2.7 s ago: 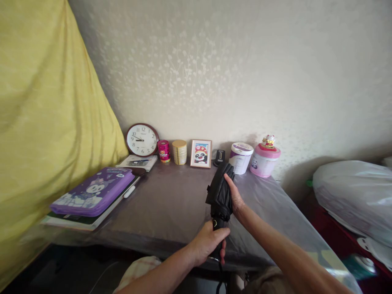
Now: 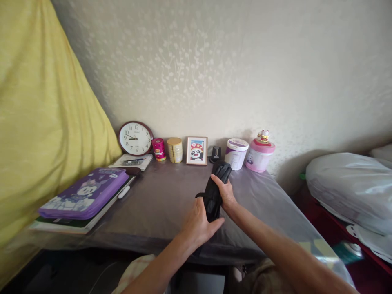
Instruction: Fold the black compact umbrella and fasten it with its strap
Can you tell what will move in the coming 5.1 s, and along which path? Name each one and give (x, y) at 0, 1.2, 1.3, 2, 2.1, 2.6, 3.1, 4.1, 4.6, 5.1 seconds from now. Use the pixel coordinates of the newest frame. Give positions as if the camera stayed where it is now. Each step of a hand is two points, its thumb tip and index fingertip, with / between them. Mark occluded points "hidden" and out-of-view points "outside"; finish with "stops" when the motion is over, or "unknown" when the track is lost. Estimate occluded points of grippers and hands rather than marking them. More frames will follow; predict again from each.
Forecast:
black compact umbrella: (213, 198) (211, 206) (211, 205) (213, 208) (215, 209) (209, 212) (196, 204) (193, 201) (192, 200) (189, 199)
left hand: (219, 218)/(206, 201) (216, 220)/(213, 210) (218, 220)/(214, 212) (217, 218)/(218, 218) (219, 222)/(220, 219) (212, 213)/(216, 222) (200, 199)/(206, 203) (198, 200)/(200, 204) (197, 198)/(199, 205) (194, 196)/(197, 204)
right hand: (213, 176)/(217, 175) (212, 176)/(213, 176) (213, 175)/(214, 175) (214, 184)/(208, 185) (210, 195)/(203, 190) (203, 213)/(201, 216) (205, 201)/(206, 205) (207, 193)/(209, 194) (207, 195)/(205, 188) (208, 198)/(206, 198)

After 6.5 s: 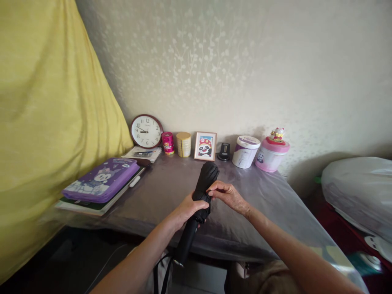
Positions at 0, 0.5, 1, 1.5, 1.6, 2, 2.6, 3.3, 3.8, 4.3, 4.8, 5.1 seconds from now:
black compact umbrella: (201, 198) (202, 200) (203, 198) (215, 206) (216, 206) (210, 197) (203, 198) (205, 201) (204, 200) (204, 198) (207, 196) (203, 189)
left hand: (209, 205)/(207, 196) (210, 203)/(207, 197) (210, 200)/(209, 199) (221, 216)/(219, 204) (221, 223)/(213, 198) (212, 210)/(207, 194) (207, 211)/(198, 190) (200, 222)/(196, 192) (190, 228)/(200, 199) (191, 225)/(204, 207) (200, 217)/(200, 195) (201, 205)/(193, 185)
right hand: (211, 194)/(209, 194) (210, 189)/(213, 190) (219, 178)/(214, 181) (230, 169)/(227, 173) (233, 170)/(230, 173) (238, 171)/(232, 176) (211, 193)/(213, 191) (207, 197)/(211, 201) (208, 197)/(211, 202) (208, 197)/(212, 201) (216, 192)/(220, 195) (222, 194)/(223, 193)

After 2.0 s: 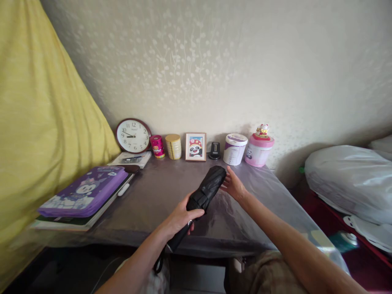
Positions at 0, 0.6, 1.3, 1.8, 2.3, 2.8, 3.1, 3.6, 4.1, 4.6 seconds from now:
black compact umbrella: (201, 197) (195, 199) (198, 201) (196, 201) (196, 199) (198, 197) (194, 190) (198, 190) (199, 192) (204, 193)
left hand: (204, 210)/(198, 194) (199, 212)/(190, 191) (194, 223)/(188, 193) (184, 231)/(192, 201) (184, 227)/(197, 207) (193, 219)/(192, 196) (192, 207)/(184, 187) (188, 204)/(190, 196) (178, 196)/(174, 204) (194, 204)/(187, 219)
right hand: (228, 168)/(223, 174) (203, 192)/(205, 191) (199, 197)/(204, 201) (200, 197)/(204, 202) (201, 197)/(205, 201) (208, 192)/(212, 194) (214, 192)/(215, 191) (213, 181)/(212, 180) (217, 179)/(218, 178) (209, 179)/(207, 172)

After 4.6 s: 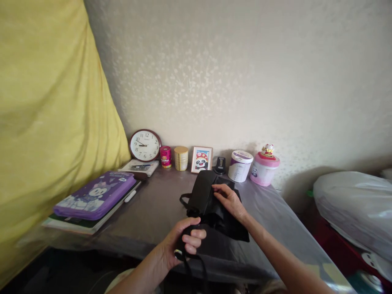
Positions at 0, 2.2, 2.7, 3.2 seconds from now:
black compact umbrella: (209, 207) (238, 222) (232, 219) (204, 194)
left hand: (199, 218)/(192, 233) (196, 237)/(202, 233) (196, 231)/(197, 216) (195, 229)/(195, 213)

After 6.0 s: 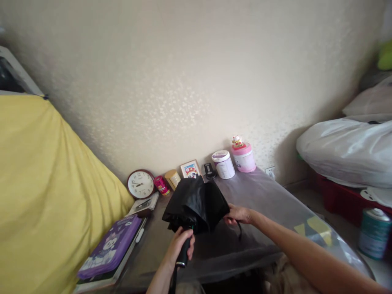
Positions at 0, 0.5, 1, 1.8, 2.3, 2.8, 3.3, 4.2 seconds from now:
black compact umbrella: (194, 208) (198, 220) (204, 223) (203, 225) (201, 224) (202, 225) (203, 225) (206, 227)
left hand: (193, 228)/(189, 237) (193, 251)/(190, 243) (192, 252)/(192, 242) (190, 253)/(193, 231) (190, 254)/(188, 232) (189, 255)/(188, 234) (190, 255)/(191, 236) (194, 256)/(192, 233)

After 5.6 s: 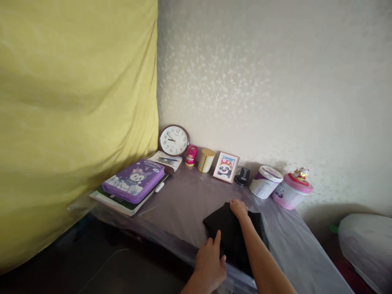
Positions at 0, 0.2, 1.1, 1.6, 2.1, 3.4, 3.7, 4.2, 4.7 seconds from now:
black compact umbrella: (232, 234) (231, 234) (226, 226) (240, 242) (239, 242) (255, 248) stops
right hand: (231, 201)/(231, 204) (232, 201)/(231, 205) (233, 205)/(230, 209) (234, 203)/(231, 206) (230, 206)/(230, 205) (273, 217)/(265, 214) (281, 227)/(272, 218) (274, 219)/(268, 218) (261, 207)/(257, 205)

